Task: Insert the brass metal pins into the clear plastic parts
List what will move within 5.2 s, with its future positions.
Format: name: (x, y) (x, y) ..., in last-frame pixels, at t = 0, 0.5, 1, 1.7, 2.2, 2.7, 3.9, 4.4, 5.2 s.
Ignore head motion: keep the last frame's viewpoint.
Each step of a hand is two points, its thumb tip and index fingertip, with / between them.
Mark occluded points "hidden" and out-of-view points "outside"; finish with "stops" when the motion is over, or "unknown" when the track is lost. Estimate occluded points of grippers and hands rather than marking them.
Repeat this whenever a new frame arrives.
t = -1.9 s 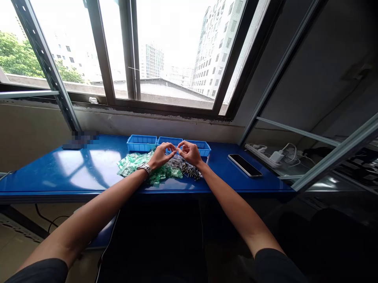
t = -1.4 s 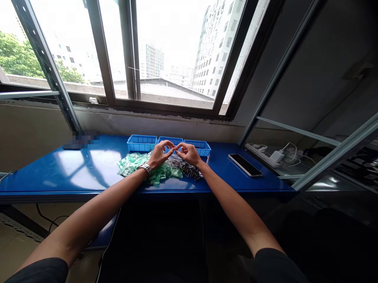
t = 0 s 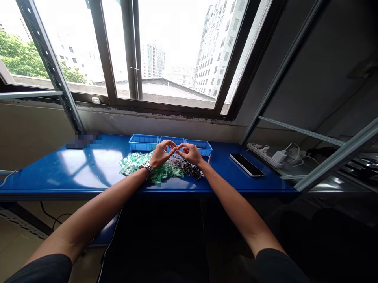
brass metal pin: hidden hidden hidden hidden (191, 164) (177, 145) (177, 147) stops
right hand: (175, 152)/(177, 152) (178, 149)/(179, 149) (180, 150)/(181, 150) (192, 162)/(194, 163) (192, 166)/(193, 167) (179, 146)/(180, 146) (178, 148)/(179, 149) stops

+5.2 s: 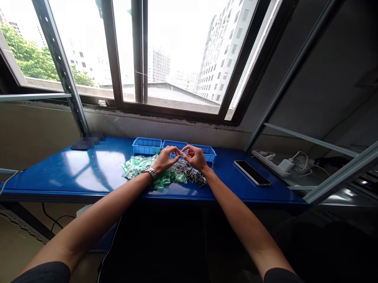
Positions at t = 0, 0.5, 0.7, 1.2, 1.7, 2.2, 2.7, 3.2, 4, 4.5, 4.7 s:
brass metal pin: (181, 153) (179, 153) (180, 152) (181, 154) (180, 153) (181, 152) (181, 152) (180, 152) (180, 152) (196, 149) hidden
left hand: (181, 156)/(180, 156) (181, 153)/(179, 152) (180, 152)/(179, 152) (182, 156)/(181, 156) (181, 152)/(180, 152) (181, 152)/(179, 153) (180, 151)/(179, 152) (180, 151)/(179, 152) (180, 152)/(179, 152) (177, 148)/(177, 151) (176, 148)/(175, 153)
right hand: (181, 153)/(182, 154) (179, 156)/(180, 157) (179, 156)/(181, 157) (181, 153)/(183, 154) (178, 156)/(180, 157) (182, 153)/(183, 154) (182, 153)/(183, 154) (181, 154)/(182, 155) (180, 155)/(181, 156) (196, 148)/(199, 153) (194, 155)/(196, 159)

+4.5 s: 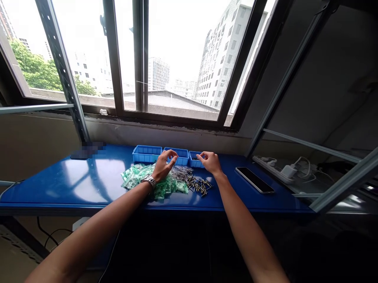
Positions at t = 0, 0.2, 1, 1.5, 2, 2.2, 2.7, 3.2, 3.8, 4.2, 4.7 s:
brass metal pin: hidden hidden hidden (190, 166) (183, 162) (182, 162) (183, 161) (183, 161) (188, 156) (183, 155) (184, 155)
left hand: (177, 156)/(177, 159) (176, 156)/(175, 160) (177, 156)/(174, 162) (183, 162)/(182, 162) (183, 162)/(182, 162) (183, 161)/(183, 162) (182, 160)/(182, 161) (183, 161)/(182, 161) (188, 157)/(187, 158) (183, 154)/(181, 155) (183, 154)/(182, 156)
right hand: (196, 155)/(199, 160) (194, 162)/(197, 166) (197, 175)/(196, 176) (192, 166)/(192, 168) (184, 162)/(184, 165) (182, 163)/(183, 164) (184, 163)/(184, 163) (184, 165)/(184, 165) (191, 156)/(191, 158) (185, 156)/(185, 157) (186, 156)/(186, 158)

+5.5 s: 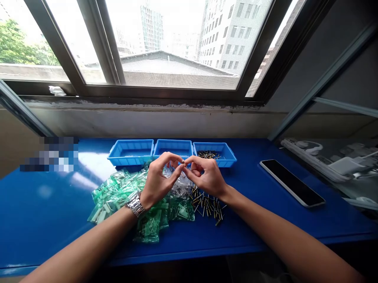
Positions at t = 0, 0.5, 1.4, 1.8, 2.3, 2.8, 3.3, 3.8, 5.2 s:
brass metal pin: (184, 163) (185, 161) (184, 162) (188, 165) (183, 162) (186, 163) (185, 164) (209, 149) hidden
right hand: (182, 169)/(183, 169) (189, 164)/(189, 164) (183, 169)/(184, 169) (188, 167)/(189, 166) (185, 168)/(186, 168) (188, 166)/(190, 166) (186, 170)/(188, 169) (210, 148)/(213, 149) (207, 184)/(209, 187)

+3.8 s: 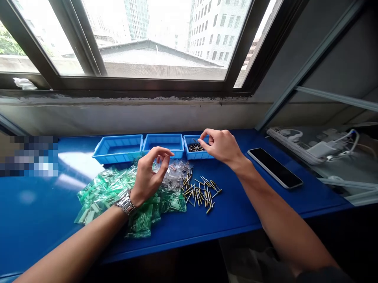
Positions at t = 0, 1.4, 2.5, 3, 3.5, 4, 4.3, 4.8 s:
brass metal pin: hidden (192, 176) (181, 165) (179, 161) (177, 159) stops
left hand: (171, 157)/(174, 157) (173, 161)/(177, 161) (181, 165)/(180, 165) (178, 163)/(177, 164) (174, 159)/(174, 159) (174, 158)/(173, 158) (179, 163)/(177, 165) (175, 158)/(174, 157)
right hand: (200, 140)/(203, 141) (198, 175)/(200, 178) (183, 169)/(185, 168) (181, 162)/(182, 161) (180, 162)/(181, 161) stops

